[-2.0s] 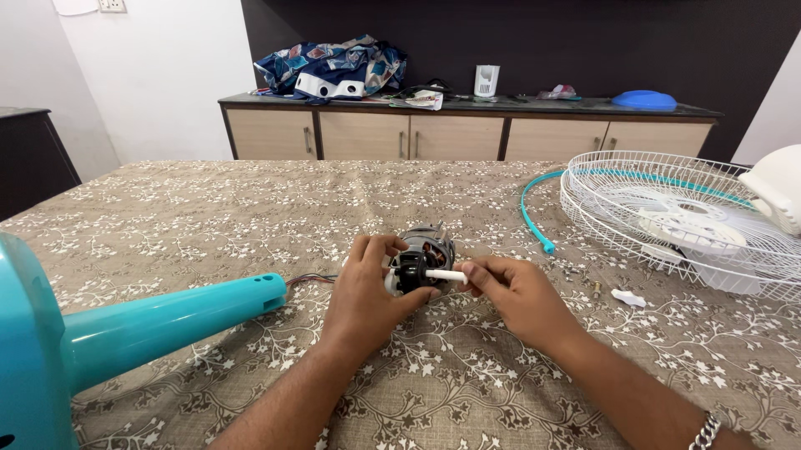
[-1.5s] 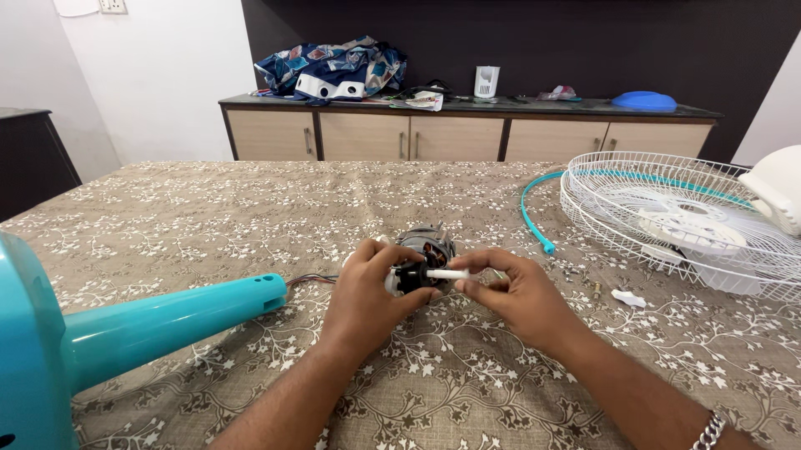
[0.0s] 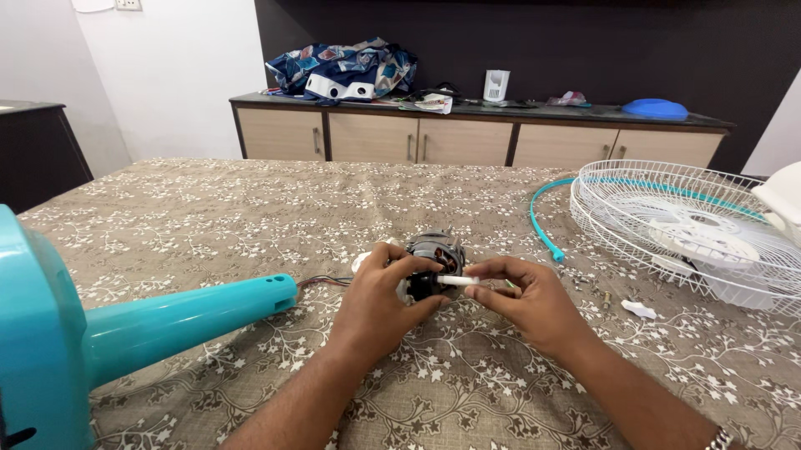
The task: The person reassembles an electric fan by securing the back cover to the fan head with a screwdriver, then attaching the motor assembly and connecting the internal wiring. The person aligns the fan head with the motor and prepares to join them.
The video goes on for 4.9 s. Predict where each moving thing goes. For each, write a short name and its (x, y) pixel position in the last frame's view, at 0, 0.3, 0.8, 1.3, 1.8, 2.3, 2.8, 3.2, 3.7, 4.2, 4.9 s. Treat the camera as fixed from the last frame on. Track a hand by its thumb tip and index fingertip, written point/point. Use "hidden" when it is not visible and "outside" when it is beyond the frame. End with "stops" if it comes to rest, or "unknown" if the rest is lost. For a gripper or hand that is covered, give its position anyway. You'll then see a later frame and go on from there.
grey and black fan motor with white bracket: (432, 264) (427, 264) (428, 263) (428, 263) (429, 269) (430, 269) (451, 273) (456, 271) (459, 268) stops
teal fan base with neck: (100, 337) (100, 337) (100, 337) (100, 337) (100, 337) (100, 337) (100, 337) (100, 337) (73, 305) (150, 251) (176, 257)
green screwdriver: (514, 290) (517, 291) (520, 292) (525, 233) (429, 211) (440, 219) (483, 231) (497, 238) (500, 235) (516, 229) (508, 235)
left hand: (447, 306)/(433, 268) (373, 234)/(383, 235) (327, 227)/(335, 235) (351, 247)/(333, 241) (348, 245)/(329, 242) (349, 245)/(330, 240) (350, 240)/(334, 231) (335, 302)/(298, 258) (264, 314)/(278, 254) (296, 295)/(329, 240) (297, 309)/(331, 262)
right hand: (473, 290)/(467, 275) (468, 293)/(460, 278) (498, 295)/(504, 275) (521, 227)/(520, 230) (396, 262)/(439, 216) (411, 254)/(443, 228) (440, 270)/(451, 232) (448, 265)/(459, 231) (452, 258)/(464, 228) (468, 243)/(480, 223) (458, 255)/(477, 229)

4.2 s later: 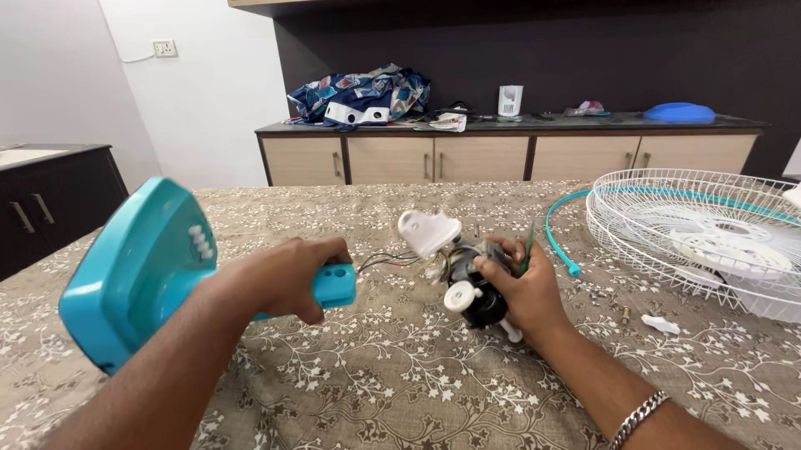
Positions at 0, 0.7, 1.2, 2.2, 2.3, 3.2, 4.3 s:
grey and black fan motor with white bracket: (477, 279) (478, 285) (467, 292) (461, 295) (462, 295) (471, 294) (471, 298)
teal fan base with neck: (175, 284) (200, 287) (170, 297) stops
green screwdriver: (528, 247) (519, 254) (503, 257) (482, 256) (479, 256) (508, 258) (507, 266)
left hand: (313, 320)/(344, 265) (315, 333)/(347, 286) (388, 306)/(381, 267) (444, 318)/(423, 292) (446, 316)/(423, 305) (416, 283)/(410, 281) (423, 273)/(422, 272)
right hand: (481, 263)/(493, 242) (471, 275)/(490, 248) (459, 287)/(473, 253) (442, 284)/(461, 261) (443, 284)/(460, 260) (461, 292)/(485, 264) (463, 290)/(489, 272)

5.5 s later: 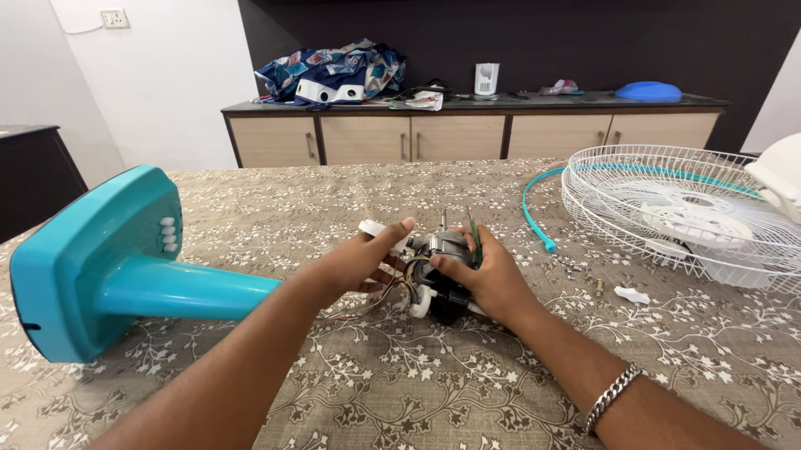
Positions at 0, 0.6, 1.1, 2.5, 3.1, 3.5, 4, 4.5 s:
grey and black fan motor with white bracket: (442, 271) (438, 271) (435, 269) (436, 272) (431, 275) stops
teal fan base with neck: (123, 280) (123, 280) (123, 280) (143, 263) (159, 241) (184, 226) (173, 256) (168, 248)
green screwdriver: (476, 238) (468, 238) (458, 235) (463, 230) (452, 234) (436, 244) (443, 248) (453, 242)
left hand: (409, 222)/(403, 248) (393, 322)/(378, 307) (361, 283)/(347, 258) (263, 253)/(269, 258) (278, 251)/(297, 249) (299, 268)/(311, 265) (301, 259)/(311, 259) (303, 259)/(310, 255)
right hand: (436, 260)/(451, 237) (426, 260)/(442, 244) (417, 261)/(441, 246) (430, 271)/(447, 235) (421, 281)/(435, 233) (403, 303)/(425, 239) (397, 300)/(433, 231) (405, 296)/(432, 234)

